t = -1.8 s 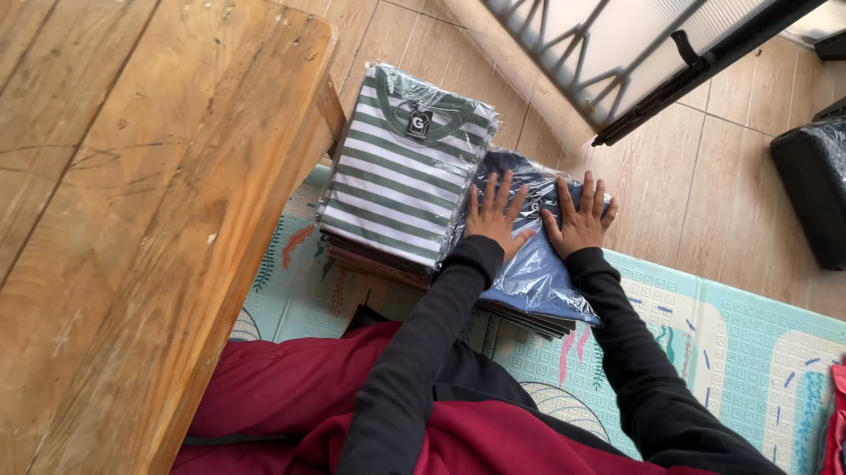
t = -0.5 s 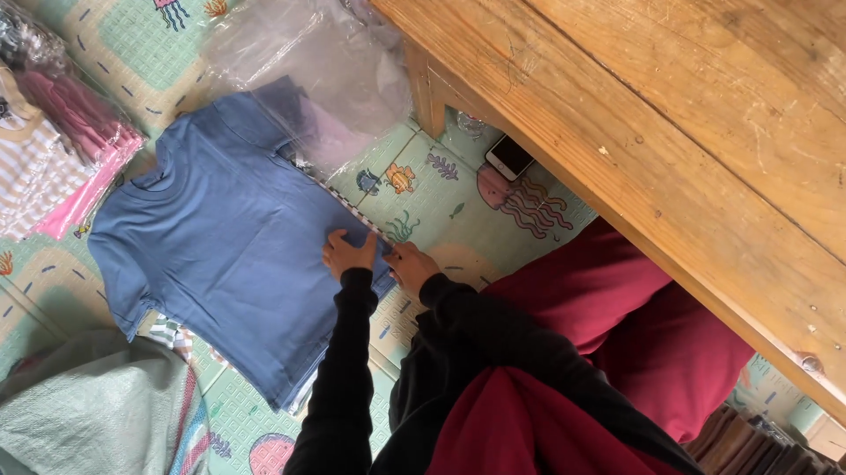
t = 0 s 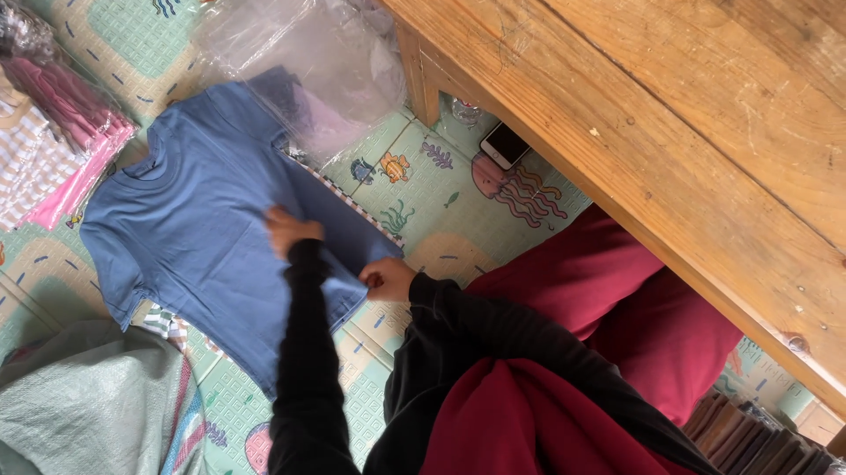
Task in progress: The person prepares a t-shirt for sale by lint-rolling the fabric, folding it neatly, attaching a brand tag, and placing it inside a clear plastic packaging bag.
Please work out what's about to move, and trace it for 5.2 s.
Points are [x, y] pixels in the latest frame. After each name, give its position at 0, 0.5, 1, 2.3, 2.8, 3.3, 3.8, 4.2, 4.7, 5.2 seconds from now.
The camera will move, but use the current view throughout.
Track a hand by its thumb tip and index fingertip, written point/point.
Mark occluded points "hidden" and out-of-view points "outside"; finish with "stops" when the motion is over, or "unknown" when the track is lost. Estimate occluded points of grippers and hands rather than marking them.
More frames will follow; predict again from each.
blue t-shirt: [227, 231] [388, 331] outside outside outside outside outside outside outside outside
left hand: [301, 229]/[270, 214] [87, 203]/[84, 142] outside outside outside outside outside outside outside outside
right hand: [370, 300]/[362, 286] [618, 318]/[620, 319] unknown

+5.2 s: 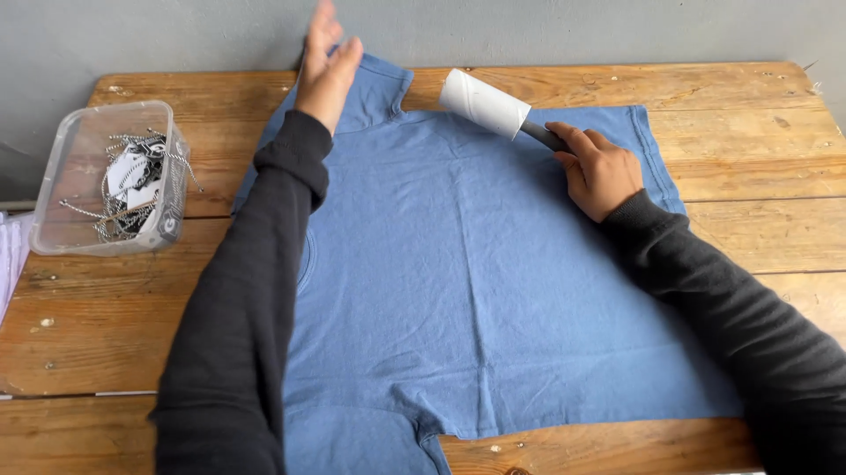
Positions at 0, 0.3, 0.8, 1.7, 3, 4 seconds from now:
blue t-shirt: [469, 270] [472, 305] [465, 302] [460, 307] [455, 291] [446, 238]
white lint roller with gray handle: [502, 112] [515, 127] [354, 103] [408, 236] [591, 195] [701, 106]
left hand: [358, 47]/[320, 12] [330, 237]/[308, 183] [317, 252]/[262, 197] [240, 247]/[251, 192] [308, 235]/[298, 200] [320, 244]/[304, 183]
right hand: [555, 151]/[552, 124] [575, 174]/[560, 143] [428, 114]/[400, 96] [485, 290]/[450, 256] [661, 244]/[634, 204] [717, 171]/[723, 128]

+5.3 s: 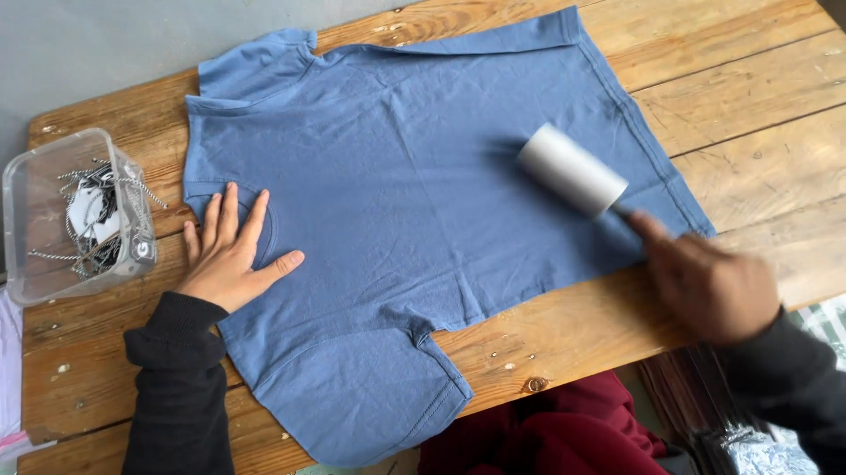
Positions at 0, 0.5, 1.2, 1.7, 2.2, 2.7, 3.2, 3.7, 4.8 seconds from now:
blue t-shirt: [416, 198] [415, 181] [421, 198] [414, 190] [413, 194] [418, 184] [413, 190] [410, 190] [370, 194]
white lint roller with gray handle: [591, 183] [546, 285] [451, 133] [353, 322] [314, 136] [369, 363] [496, 302] [466, 83] [506, 182]
left hand: [293, 258]/[260, 195] [295, 255]/[262, 190] [253, 221]/[252, 187] [227, 222]/[234, 187] [219, 220]/[227, 184] [224, 217]/[226, 191] [327, 249]/[305, 189] [308, 260]/[293, 200] [233, 171]/[220, 137]
right hand: [656, 245]/[647, 227] [638, 336]/[608, 294] [529, 157]/[506, 126] [451, 331]/[408, 311] [392, 159]/[366, 130] [469, 315]/[426, 310] [581, 283]/[552, 265] [535, 95]/[517, 75] [555, 222]/[571, 197]

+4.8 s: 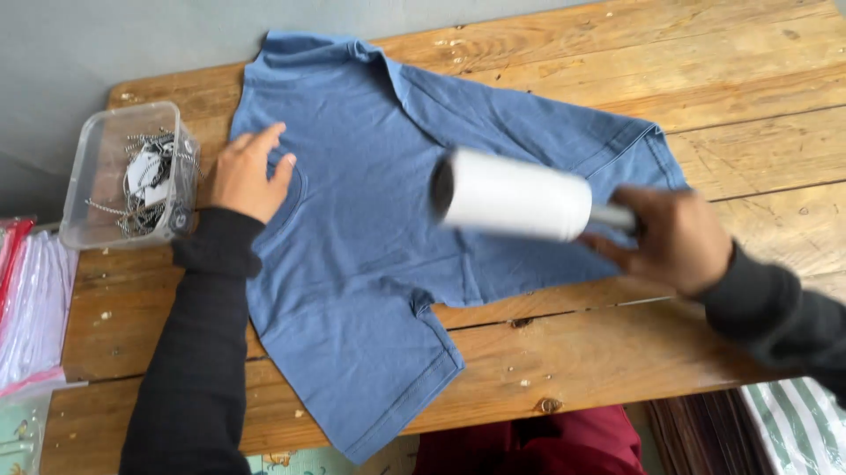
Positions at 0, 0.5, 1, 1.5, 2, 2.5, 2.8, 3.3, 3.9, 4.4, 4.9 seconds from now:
blue t-shirt: [410, 198] [452, 180] [419, 63] [505, 259] [498, 281] [498, 273] [491, 254] [504, 260] [491, 215] [490, 183] [438, 178]
white lint roller with gray handle: [545, 203] outside [822, 62] outside [428, 227] [409, 58] [448, 292] [731, 38] [626, 36] [793, 44] [760, 95]
left hand: [287, 160]/[280, 128] [262, 27]/[250, 17] unknown
right hand: [589, 249]/[609, 225] [685, 22]/outside outside outside [501, 226]/[519, 214] [464, 77]/[463, 52] [551, 309]/[498, 283] [783, 85]/[776, 58] [661, 100]/[681, 86] [736, 156]/[752, 159] [743, 208]/[763, 203]

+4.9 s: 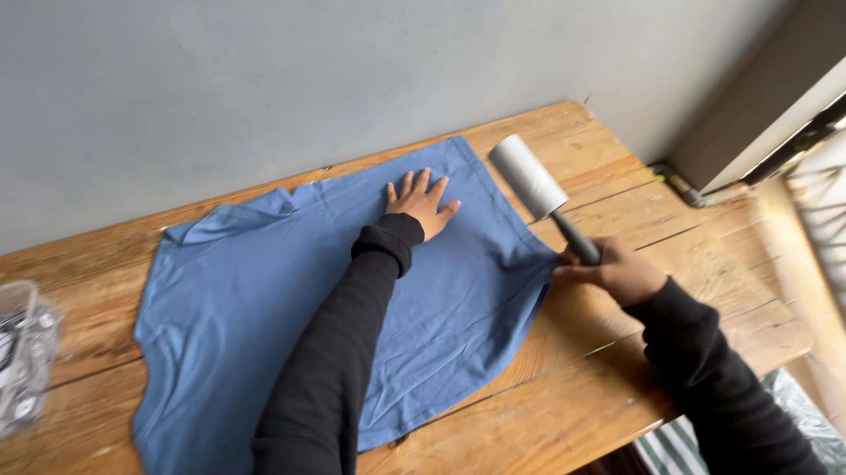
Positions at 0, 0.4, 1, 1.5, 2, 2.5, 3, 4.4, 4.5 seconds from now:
blue t-shirt: [324, 290] [342, 277] [369, 292] [370, 293] [378, 304] [386, 302] [394, 307] [367, 284] [369, 286]
white lint roller with gray handle: [539, 193] [569, 170] [501, 230] [486, 353] [480, 261] outside [564, 405] [556, 209] [552, 211]
left hand: [455, 202]/[442, 180] [448, 166]/[434, 150] [294, 386]/[255, 324] [290, 393]/[251, 327] [231, 354]/[236, 321] [229, 352]/[237, 319] outside/[310, 429] [230, 400]/[238, 367] [241, 388]/[245, 351]
right hand: [557, 276]/[570, 269] [588, 242]/[609, 239] [547, 282]/[527, 252] [555, 422]/[527, 381] [539, 328]/[512, 294] outside [611, 422]/[600, 390] [568, 250]/[560, 227] [566, 249]/[557, 225]

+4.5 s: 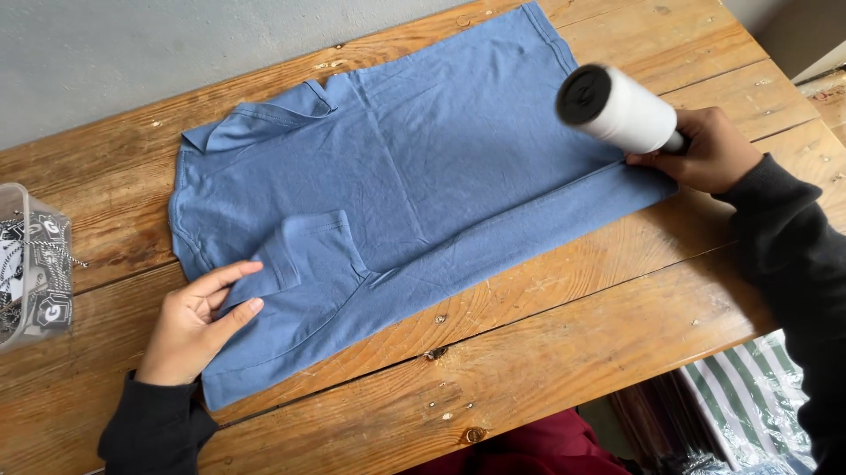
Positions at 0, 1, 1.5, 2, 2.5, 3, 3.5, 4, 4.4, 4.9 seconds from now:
blue t-shirt: [397, 205] [392, 203] [396, 200] [386, 206] [383, 214] [378, 220] [369, 222] [395, 231] [410, 226] [411, 239]
white lint roller with gray handle: [634, 119] [682, 121] [618, 142] [465, 269] [396, 227] [281, 215] [450, 306] stops
left hand: [253, 311]/[254, 271] [233, 401]/[183, 368] [233, 418]/[210, 423] [236, 425]/[215, 428] [236, 424]/[214, 437] [212, 431]/[195, 443] [170, 416]/[124, 390] [193, 136]/[188, 123] [194, 265]/[186, 238] [172, 210]/[168, 197]
right hand: [641, 169]/[634, 138] [750, 146]/[738, 125] [700, 171]/[674, 150] [530, 254]/[505, 240] [466, 228]/[434, 216] [361, 211]/[322, 197] [546, 270]/[513, 231] [533, 43]/[516, 32] [586, 70]/[583, 57] [565, 72]/[561, 67]

